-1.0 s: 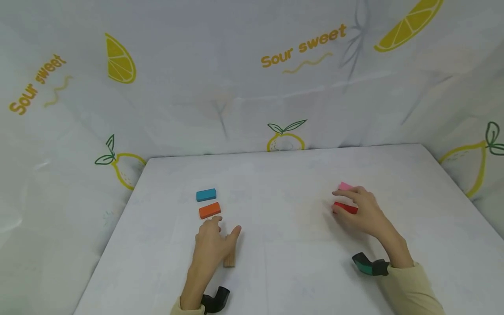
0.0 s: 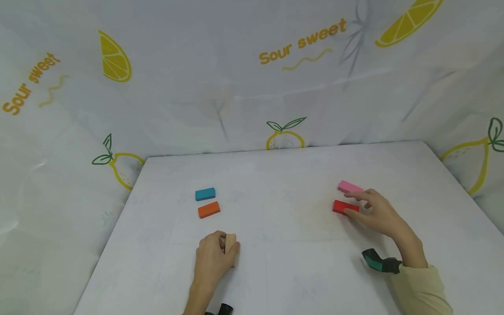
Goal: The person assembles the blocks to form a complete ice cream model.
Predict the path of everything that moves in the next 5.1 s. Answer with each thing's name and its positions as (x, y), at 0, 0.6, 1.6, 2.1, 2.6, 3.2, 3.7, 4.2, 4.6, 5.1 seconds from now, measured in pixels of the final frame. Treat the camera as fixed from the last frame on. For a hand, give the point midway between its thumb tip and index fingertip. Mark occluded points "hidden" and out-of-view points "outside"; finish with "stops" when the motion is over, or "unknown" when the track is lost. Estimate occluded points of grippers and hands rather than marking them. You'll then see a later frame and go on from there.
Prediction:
plain wooden block: (230, 249) (230, 246) (263, 226) (271, 225) stops
red block: (346, 208) (346, 208) (345, 207) (345, 207) (338, 205) (305, 198) (292, 200) (283, 202) (279, 203) (278, 203)
left hand: (238, 243) (237, 244) (270, 223) (278, 221) stops

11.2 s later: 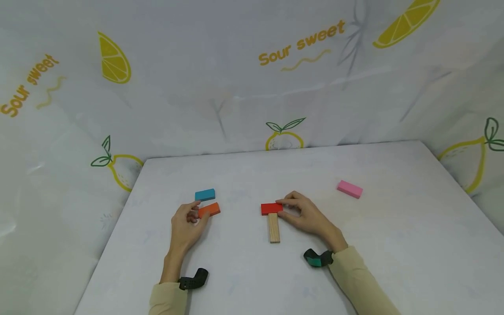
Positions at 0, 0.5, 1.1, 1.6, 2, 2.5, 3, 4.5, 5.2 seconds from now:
orange block: (209, 210) (209, 210) (209, 210) (220, 207) (233, 202) (245, 199) (252, 199) (259, 200) (263, 199)
left hand: (210, 209) (209, 212) (210, 213) (222, 209) (235, 205) (246, 201) (254, 200) (256, 199) (260, 200)

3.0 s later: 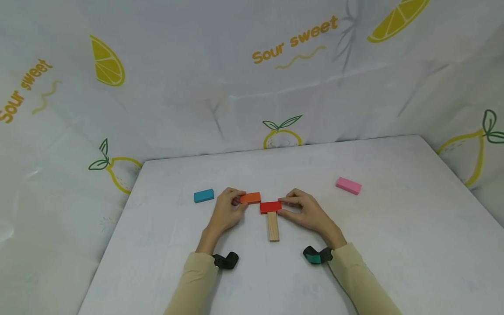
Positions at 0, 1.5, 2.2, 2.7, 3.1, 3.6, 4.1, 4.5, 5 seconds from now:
orange block: (250, 199) (257, 199) (261, 198) (265, 198) stops
left hand: (252, 200) (254, 199) (259, 199) (263, 199) stops

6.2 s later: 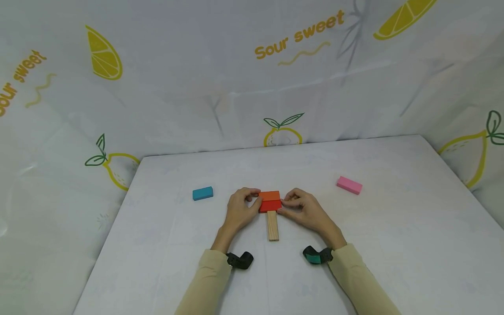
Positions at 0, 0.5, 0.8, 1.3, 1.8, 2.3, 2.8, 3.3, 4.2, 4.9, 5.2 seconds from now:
blue block: (203, 192) (203, 192) (203, 192) (203, 192) (203, 192) (203, 192) (203, 192) (203, 192) (203, 193) (210, 190) (217, 189)
left hand: (266, 196) (266, 196) (266, 196) (266, 196) (266, 196) (259, 193) (218, 188) (200, 191) (200, 193) (208, 192) (215, 190)
right hand: (285, 209) (285, 208) (288, 206) (286, 195) stops

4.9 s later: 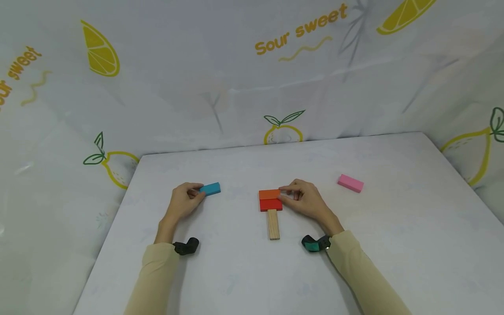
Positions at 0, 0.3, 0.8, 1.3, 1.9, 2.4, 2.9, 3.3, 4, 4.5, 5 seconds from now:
blue block: (210, 189) (217, 187) (223, 185) (227, 185) (233, 185) (238, 184) (244, 185) (248, 186) (253, 186) (257, 186) (260, 186)
left hand: (208, 191) (214, 188) (221, 187) (225, 187) (233, 186) (238, 185) (244, 186) (248, 186) (253, 187) (256, 188) (259, 187)

